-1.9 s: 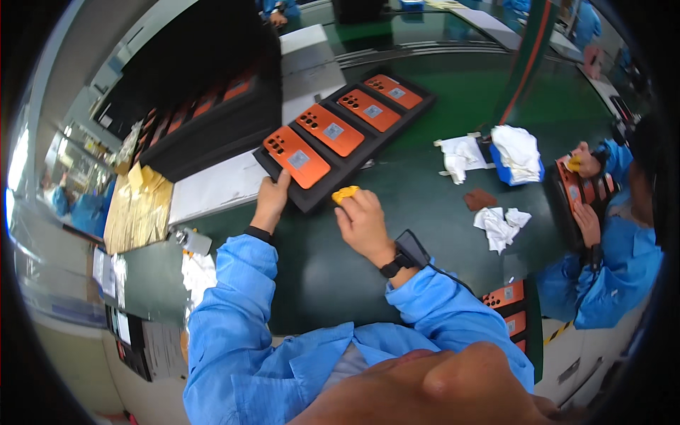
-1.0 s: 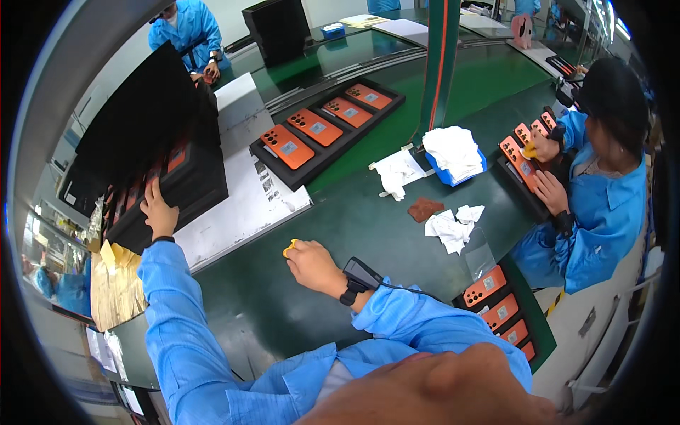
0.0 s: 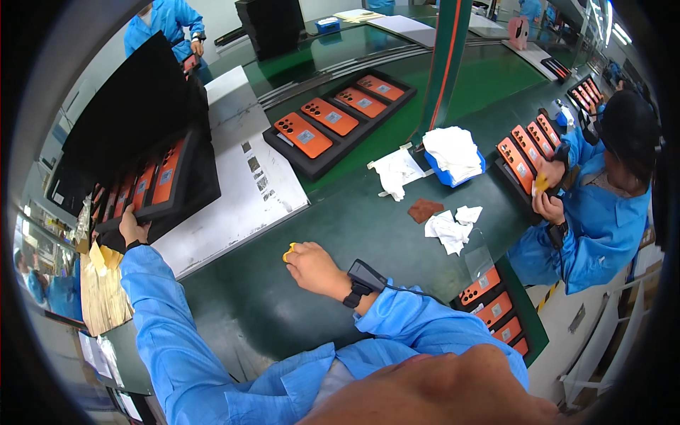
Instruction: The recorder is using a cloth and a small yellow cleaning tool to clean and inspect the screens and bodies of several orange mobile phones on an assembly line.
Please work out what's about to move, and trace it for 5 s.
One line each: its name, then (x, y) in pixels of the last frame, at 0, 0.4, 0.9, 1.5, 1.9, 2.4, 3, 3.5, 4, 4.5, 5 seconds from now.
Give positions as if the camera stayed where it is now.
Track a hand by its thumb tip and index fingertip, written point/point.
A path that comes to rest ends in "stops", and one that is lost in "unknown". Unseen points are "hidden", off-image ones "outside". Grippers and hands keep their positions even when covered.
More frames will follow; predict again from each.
black foam phone tray: (143, 186) (149, 197) (219, 258) (293, 309) stops
orange phone: (168, 172) (184, 186) (314, 257) (393, 274) (382, 268) (375, 259) (379, 252) (371, 265) (328, 287) (334, 288) (328, 286)
orange phone: (143, 186) (154, 193) (241, 255) (323, 301) (320, 299) (322, 283) (324, 290) (302, 285) (316, 294) (323, 293) (316, 291)
orange phone: (124, 195) (131, 205) (188, 240) (267, 310) stops
orange phone: (110, 204) (115, 214) (155, 227) (228, 311) (232, 323) stops
left hand: (127, 201)/(131, 204) (142, 222)/(142, 218) (229, 284)/(213, 271) (325, 337)/(331, 327) (341, 356)/(343, 350) (352, 299)/(328, 273) (332, 291)/(299, 253) (302, 291)/(295, 285) (311, 293)/(305, 274) (314, 294)/(307, 275) (308, 288)/(301, 266)
right hand: (289, 266)/(290, 262) (285, 266)/(287, 262) (333, 262)/(327, 248) (407, 264)/(400, 260) (394, 251)/(404, 229) (370, 289)/(367, 263) (386, 279)/(386, 249) (377, 269)/(374, 257) (331, 293)/(327, 281) (333, 294)/(328, 278) (333, 290)/(327, 259)

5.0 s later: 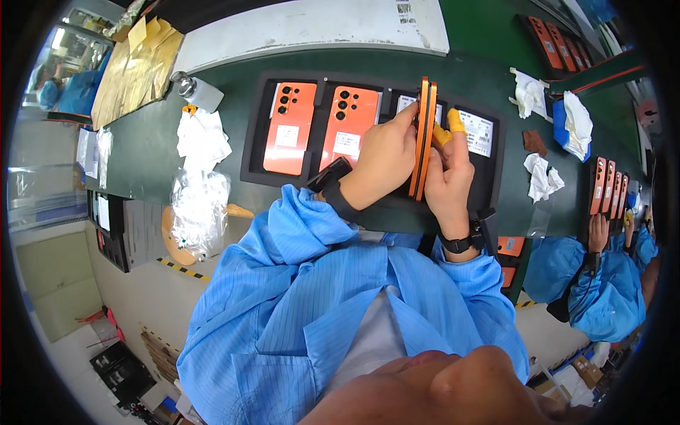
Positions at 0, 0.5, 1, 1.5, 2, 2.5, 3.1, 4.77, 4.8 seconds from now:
orange phone: (427, 140) (441, 123) (438, 137) (432, 142) (436, 146) (446, 113) (452, 140) (423, 123) (422, 122)
orange phone: (419, 137) (429, 124) (427, 136) (424, 140) (426, 143) (436, 110) (438, 139) (415, 121) (415, 120)
left hand: (413, 129)/(415, 103) (409, 137)/(407, 88) (407, 151)/(413, 101) (408, 141)/(415, 105) (411, 142)/(422, 114) (411, 130)/(429, 95) (413, 153)/(431, 118) (427, 161)/(436, 86) (427, 161)/(435, 85)
right hand: (435, 147)/(451, 113) (439, 149)/(461, 115) (449, 163)/(465, 135) (434, 151)/(441, 123) (434, 153)/(436, 131) (445, 150)/(445, 125) (450, 163)/(460, 138) (544, 193)/(548, 187) (550, 195)/(555, 190)

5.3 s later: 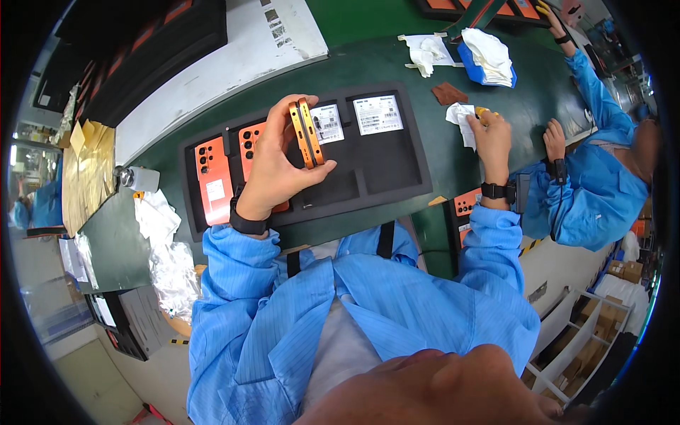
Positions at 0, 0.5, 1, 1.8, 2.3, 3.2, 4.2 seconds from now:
orange phone: (312, 133) (327, 128) (335, 111) (345, 143) (337, 130) (345, 142) (354, 152)
orange phone: (301, 135) (315, 132) (325, 115) (334, 146) (325, 134) (333, 145) (341, 155)
crumpled white cloth: (462, 122) (476, 124) (307, 159) (316, 128) (347, 83) (322, 109) (463, 133)
left hand: (330, 164)/(307, 95) (336, 163)/(315, 93) (343, 165)/(325, 95) (346, 164)/(332, 99) (343, 167)/(329, 101) (344, 169)/(330, 105) (346, 189)/(334, 120)
right hand: (471, 119)/(478, 115) (483, 124)/(487, 117) (341, 163)/(337, 154) (341, 131)/(346, 129) (363, 78)/(369, 70) (342, 109)/(342, 103) (352, 128)/(336, 127)

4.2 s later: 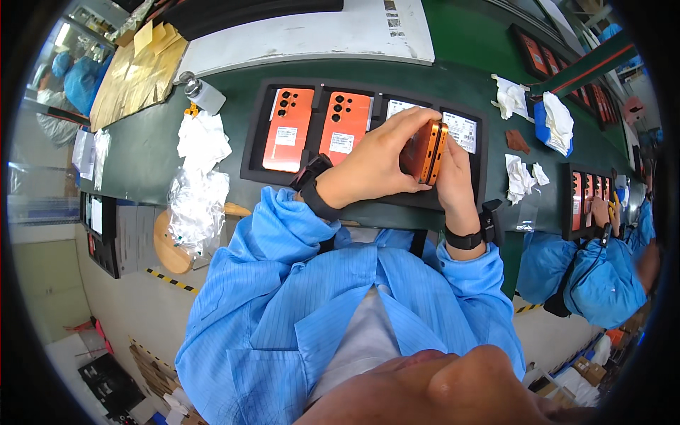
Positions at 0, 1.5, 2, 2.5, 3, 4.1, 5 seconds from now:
orange phone: (438, 154) (433, 155) (432, 145) (434, 141) (458, 117) (459, 130) (459, 130)
orange phone: (425, 152) (423, 150) (423, 142) (425, 140) (414, 105) (408, 116) (408, 116)
orange phone: (344, 132) (344, 132) (344, 132) (344, 132) (344, 132) (328, 124) (352, 129)
orange phone: (288, 130) (288, 130) (288, 130) (288, 130) (288, 130) (292, 118) (337, 109)
left hand: (420, 183)/(439, 119) (396, 175)/(422, 131) (425, 173)/(419, 122) (428, 161)/(394, 96) (413, 138)/(405, 83) (312, 134)/(296, 99) (338, 121)/(330, 126)
right hand: (440, 134)/(424, 128) (433, 161)/(434, 136) (432, 153)/(431, 130) (432, 144)/(436, 122) (440, 132)/(464, 115) (331, 141)/(344, 107) (369, 130)/(376, 105)

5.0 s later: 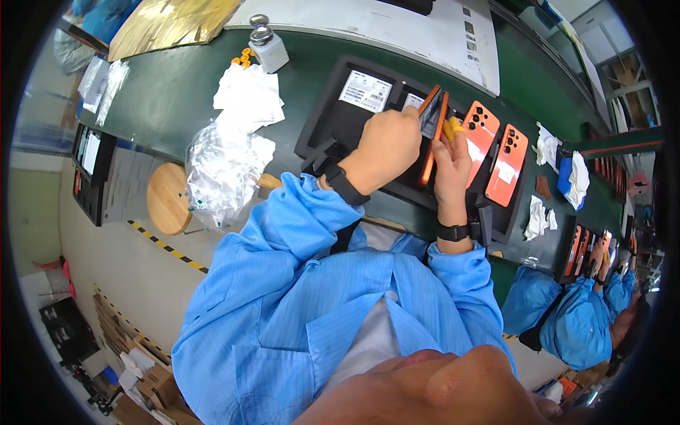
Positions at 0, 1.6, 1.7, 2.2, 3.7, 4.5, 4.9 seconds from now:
orange phone: (436, 138) (436, 139) (436, 139) (453, 123) (431, 132) (438, 137) (448, 114)
orange phone: (427, 115) (429, 136) (429, 135) (444, 122) (427, 127) (432, 132) (442, 109)
left hand: (414, 124)/(404, 126) (416, 196)/(423, 127) (416, 194)/(424, 125) (410, 178)/(433, 112) (392, 171)/(414, 131) (402, 161)/(422, 125) (406, 146)/(426, 104)
right hand: (434, 141)/(445, 119) (436, 153)/(431, 135) (434, 151)/(430, 135) (447, 138)/(455, 110) (433, 158)/(441, 138) (431, 156)/(436, 128) (441, 145)/(452, 113)

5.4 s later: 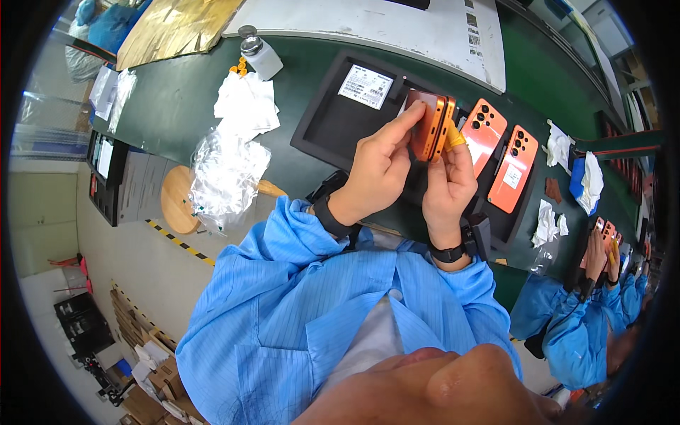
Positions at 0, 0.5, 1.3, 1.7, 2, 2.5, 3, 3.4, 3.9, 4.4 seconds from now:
black foam phone tray: (420, 138) (420, 138) (420, 138) (420, 138) (420, 138) (420, 138) (420, 138) (423, 153) stops
orange phone: (445, 129) (446, 128) (404, 159) (408, 158) (407, 127) (411, 84) (419, 108) stops
orange phone: (430, 126) (433, 127) (404, 154) (410, 159) (408, 128) (368, 69) (364, 89) stops
left hand: (399, 150)/(418, 107) (410, 157)/(425, 103) (390, 142)/(399, 121) (392, 154)/(400, 116) (383, 131)/(388, 85) (369, 102)/(370, 63) (341, 113)/(340, 89) (307, 133)/(325, 110) (423, 181)/(440, 152) (458, 197)/(484, 174)
right hand: (437, 153)/(445, 122) (444, 150)/(449, 124) (393, 193)/(408, 161) (408, 146)/(411, 129) (400, 125)/(412, 98) (392, 104)/(422, 82) (421, 119)/(441, 105) (518, 207)/(529, 202) (496, 212)/(507, 197) (495, 212)/(509, 194)

